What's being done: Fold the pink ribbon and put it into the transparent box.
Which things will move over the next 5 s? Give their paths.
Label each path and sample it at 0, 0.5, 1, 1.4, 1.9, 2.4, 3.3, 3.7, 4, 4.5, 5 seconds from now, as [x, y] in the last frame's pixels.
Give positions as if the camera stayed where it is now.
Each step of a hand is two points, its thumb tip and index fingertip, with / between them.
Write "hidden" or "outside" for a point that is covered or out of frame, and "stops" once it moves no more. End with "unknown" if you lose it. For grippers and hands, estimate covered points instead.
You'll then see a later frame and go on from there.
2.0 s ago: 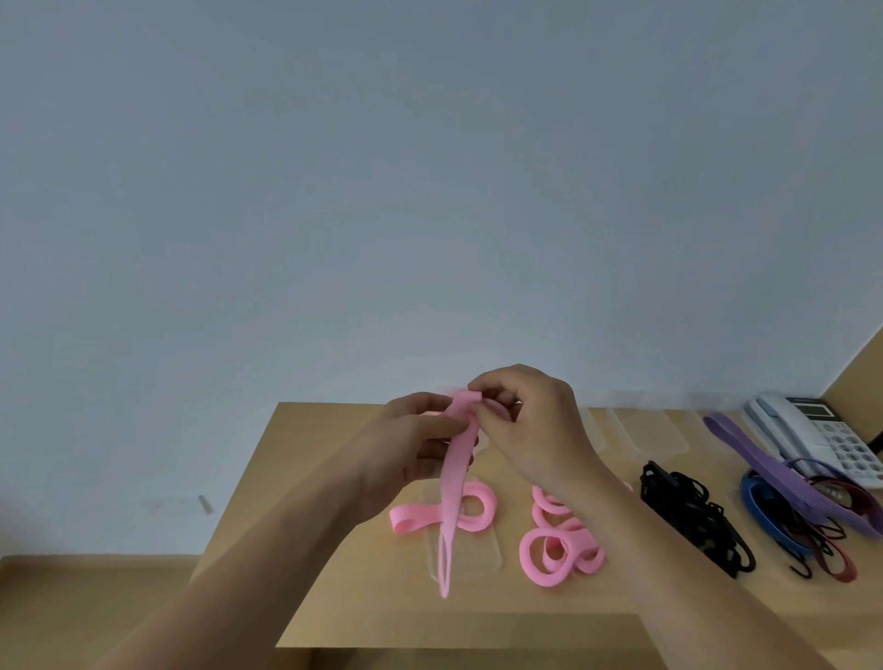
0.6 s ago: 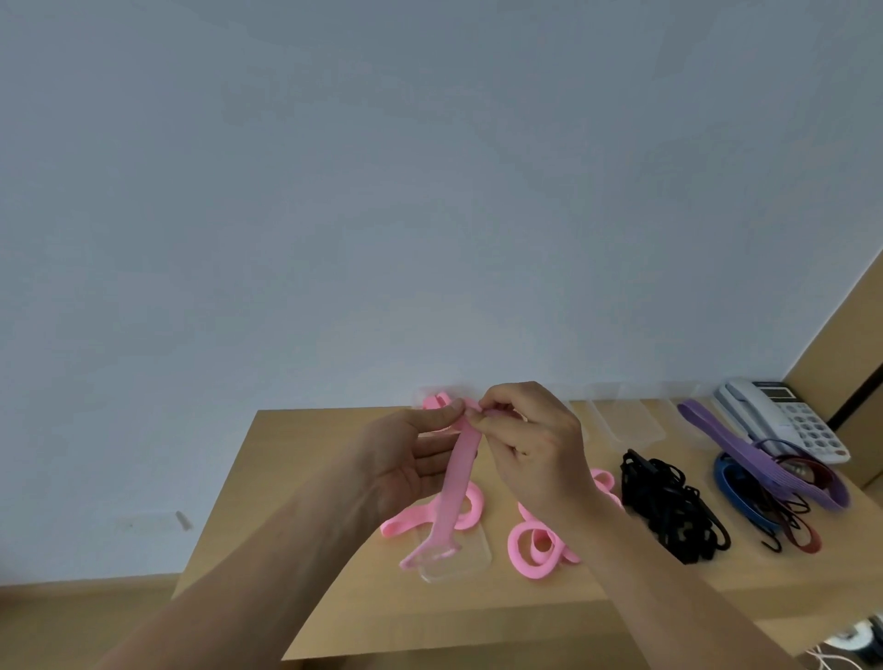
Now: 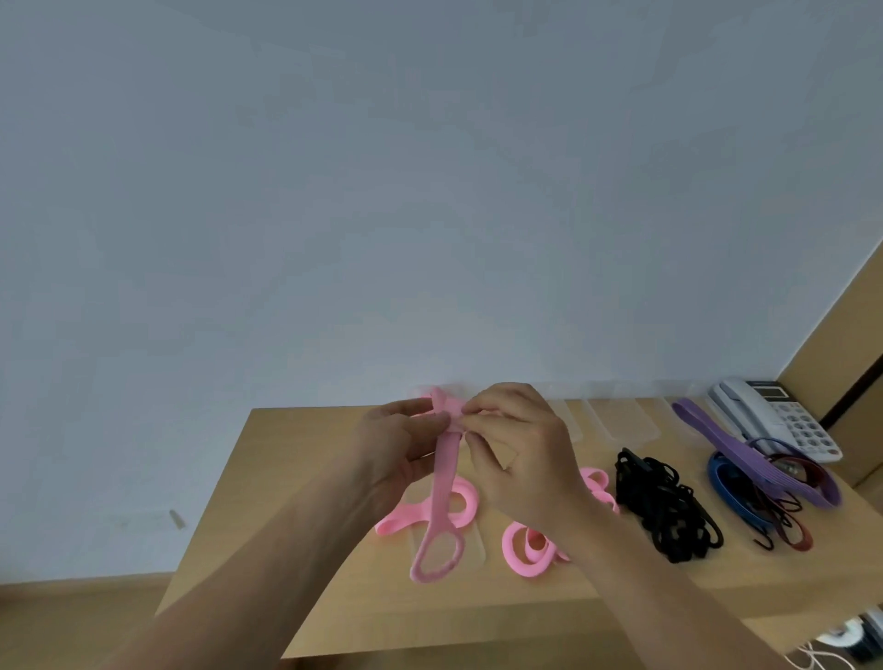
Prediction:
pale pink ribbon with loop ends: [444, 470] [449, 454] [463, 465] [457, 455] [465, 451] [477, 450] [570, 425] [572, 430] [553, 421] [492, 394] [432, 408]
left hand: [448, 426]/[449, 411] [461, 415]/[462, 409] [458, 395]/[478, 418] [453, 428]/[466, 417] [462, 431]/[471, 440] [477, 419]/[478, 429] [565, 402]/[576, 428] [575, 420]/[580, 414] [546, 428]/[550, 405] [482, 391]/[495, 389] [429, 410]/[429, 398]
right hand: [475, 424]/[460, 410] [466, 399]/[471, 388] [480, 416]/[463, 406] [474, 413]/[460, 405] [477, 410]/[472, 401] [503, 436]/[482, 412] [575, 413]/[583, 396] [580, 437]/[583, 422] [561, 411]/[561, 376] [487, 398]/[496, 384] [434, 417]/[438, 408]

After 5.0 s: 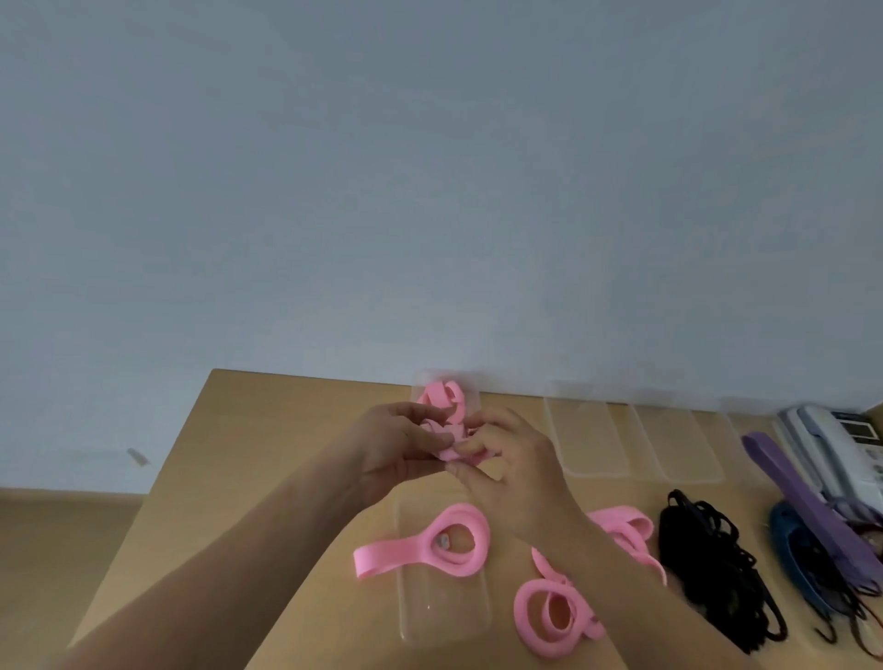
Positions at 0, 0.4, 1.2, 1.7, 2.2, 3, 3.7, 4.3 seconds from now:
pale pink ribbon with loop ends: [451, 442] [444, 435] [430, 426] [434, 424] [441, 436] stops
pink ribbon with loop ends: [422, 548] [422, 548] [422, 548] [422, 548] [422, 548] [441, 560] [613, 551] [753, 642]
left hand: [447, 449]/[447, 424] [428, 452]/[430, 417] [406, 434]/[416, 410] [410, 437]/[421, 409] [418, 433]/[417, 405] [451, 533]/[450, 493] [627, 446]/[632, 448] [818, 480]/[765, 451]
right hand: [453, 463]/[461, 452] [442, 451]/[444, 422] [434, 424]/[437, 414] [438, 424]/[442, 415] [451, 433]/[448, 415] [475, 523]/[469, 509] [669, 429]/[677, 393] [824, 457]/[862, 474]

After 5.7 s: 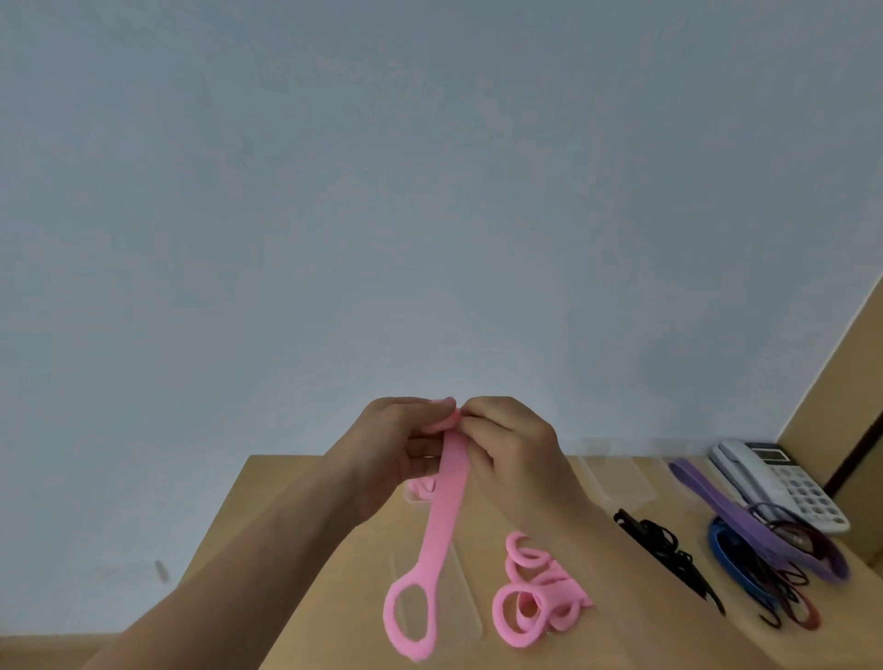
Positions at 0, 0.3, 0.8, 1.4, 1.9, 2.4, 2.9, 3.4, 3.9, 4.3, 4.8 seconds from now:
pink ribbon with loop ends: [444, 508] [449, 480] [446, 482] [472, 474] [467, 466] [487, 476] [472, 484] [446, 487] [426, 490] [381, 494] [367, 490]
left hand: [455, 410]/[461, 427] [440, 445]/[454, 427] [443, 445]/[449, 400] [476, 422]/[471, 414] [466, 455]/[463, 407] [484, 428]/[497, 438] [465, 463]/[477, 444] [441, 469]/[442, 434] [417, 475]/[431, 450] [384, 481]/[391, 439] [370, 498]/[384, 476]
right hand: [474, 430]/[457, 420] [462, 432]/[440, 425] [472, 422]/[464, 409] [502, 431]/[482, 422] [488, 439]/[484, 417] [504, 435]/[491, 420] [493, 463]/[485, 446] [466, 462]/[470, 444] [460, 465]/[438, 442] [421, 482]/[393, 461] [396, 483]/[392, 460]

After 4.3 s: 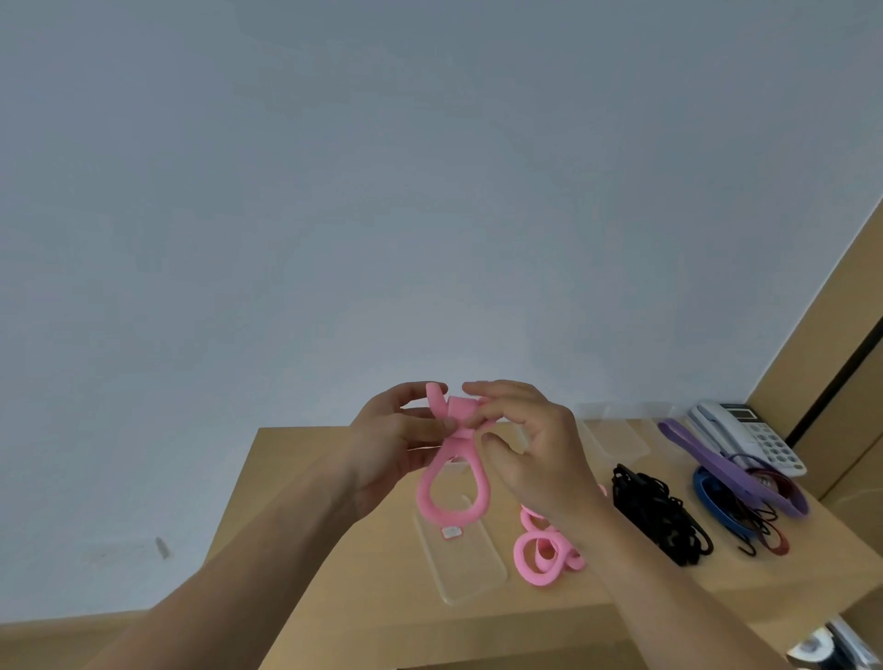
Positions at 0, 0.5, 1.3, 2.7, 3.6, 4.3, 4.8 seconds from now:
pale pink ribbon with loop ends: [444, 453] [444, 453] [444, 453] [444, 453] [442, 446] [429, 442] [443, 442]
pink ribbon with loop ends: [457, 442] [446, 439] [422, 429] [456, 442] [465, 424] [441, 455] [443, 456]
left hand: [453, 432]/[449, 396] [443, 447]/[445, 429] [423, 433]/[433, 424] [453, 447]/[453, 436] [441, 448]/[441, 433] [431, 439]/[433, 435] [433, 437]/[435, 433]
right hand: [490, 431]/[465, 413] [463, 434]/[461, 412] [439, 445]/[418, 431] [450, 452]/[460, 426] [463, 426]/[459, 407] [441, 445]/[436, 435] [446, 448]/[446, 453]

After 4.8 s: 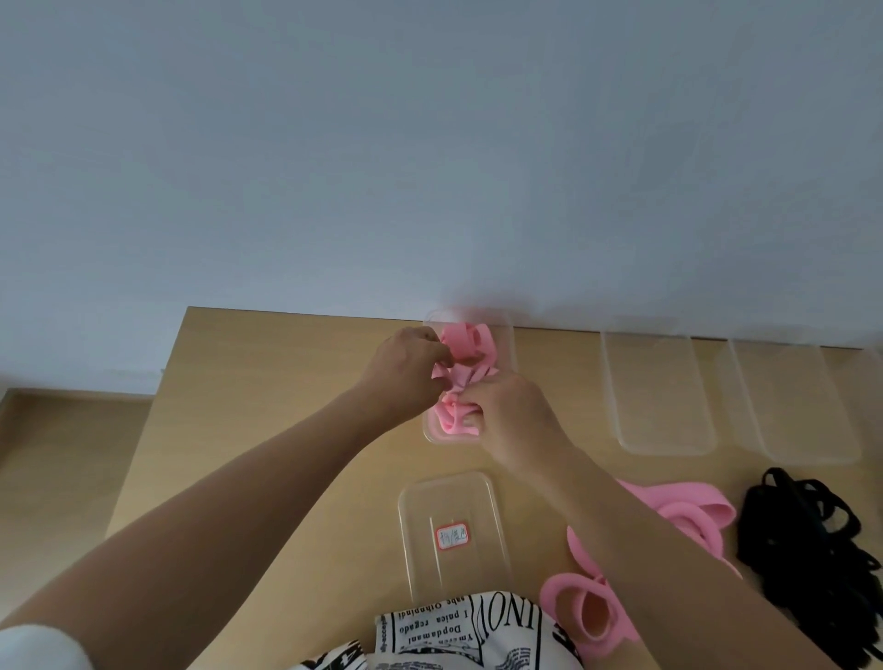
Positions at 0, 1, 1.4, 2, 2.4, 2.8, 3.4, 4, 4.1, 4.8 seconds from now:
pink ribbon with loop ends: [614, 611] [614, 611] [614, 611] [614, 611] [626, 594] [704, 621] outside hidden hidden hidden
left hand: [447, 375]/[453, 361] [384, 516]/[396, 488] [385, 599]/[397, 566] [484, 652]/[495, 616] [565, 612]/[560, 569] [620, 563]/[621, 568] unknown
right hand: [462, 408]/[463, 411] [439, 596]/[433, 532] [443, 618]/[448, 554] [607, 652]/[595, 583] [618, 617]/[609, 584] [690, 613]/[696, 602] unknown

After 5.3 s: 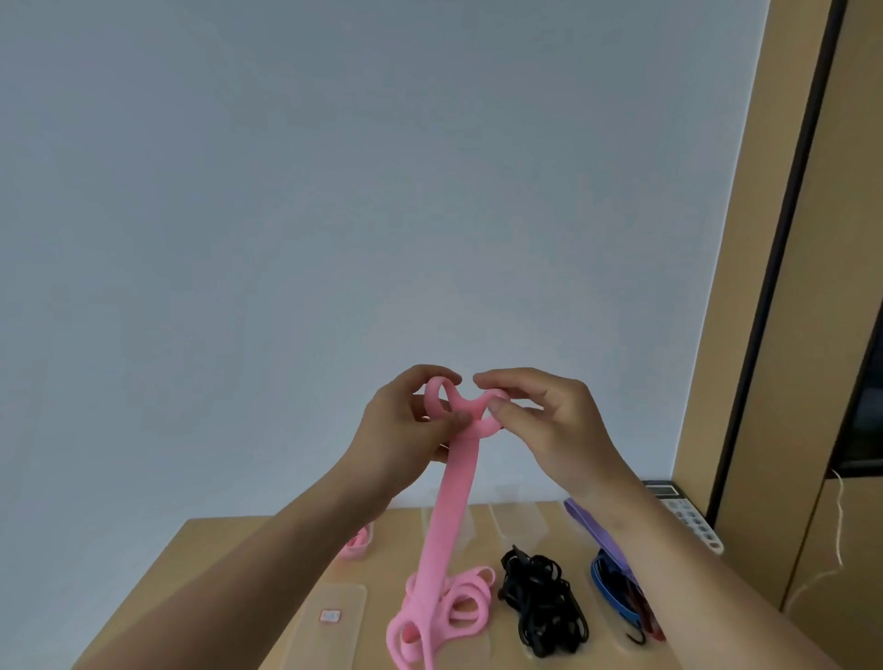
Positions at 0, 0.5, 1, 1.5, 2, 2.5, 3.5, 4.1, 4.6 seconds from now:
pink ribbon with loop ends: [450, 504] [487, 509] [473, 531] [476, 554] [466, 530] [457, 543] [448, 507] [464, 518] [452, 508]
left hand: [466, 411]/[458, 384] [487, 435]/[475, 404] [486, 429]/[493, 464] [476, 468]/[492, 483] [462, 483]/[460, 444] [464, 470]/[479, 481] [455, 468]/[470, 454] [467, 458]/[487, 464] [453, 495]/[467, 457]
right hand: [498, 406]/[476, 380] [496, 452]/[486, 425] [487, 444]/[481, 436] [485, 470]/[477, 476] [476, 465]/[466, 448] [472, 456]/[467, 452] [476, 457]/[464, 453] [482, 472]/[462, 460] [466, 469]/[454, 448]

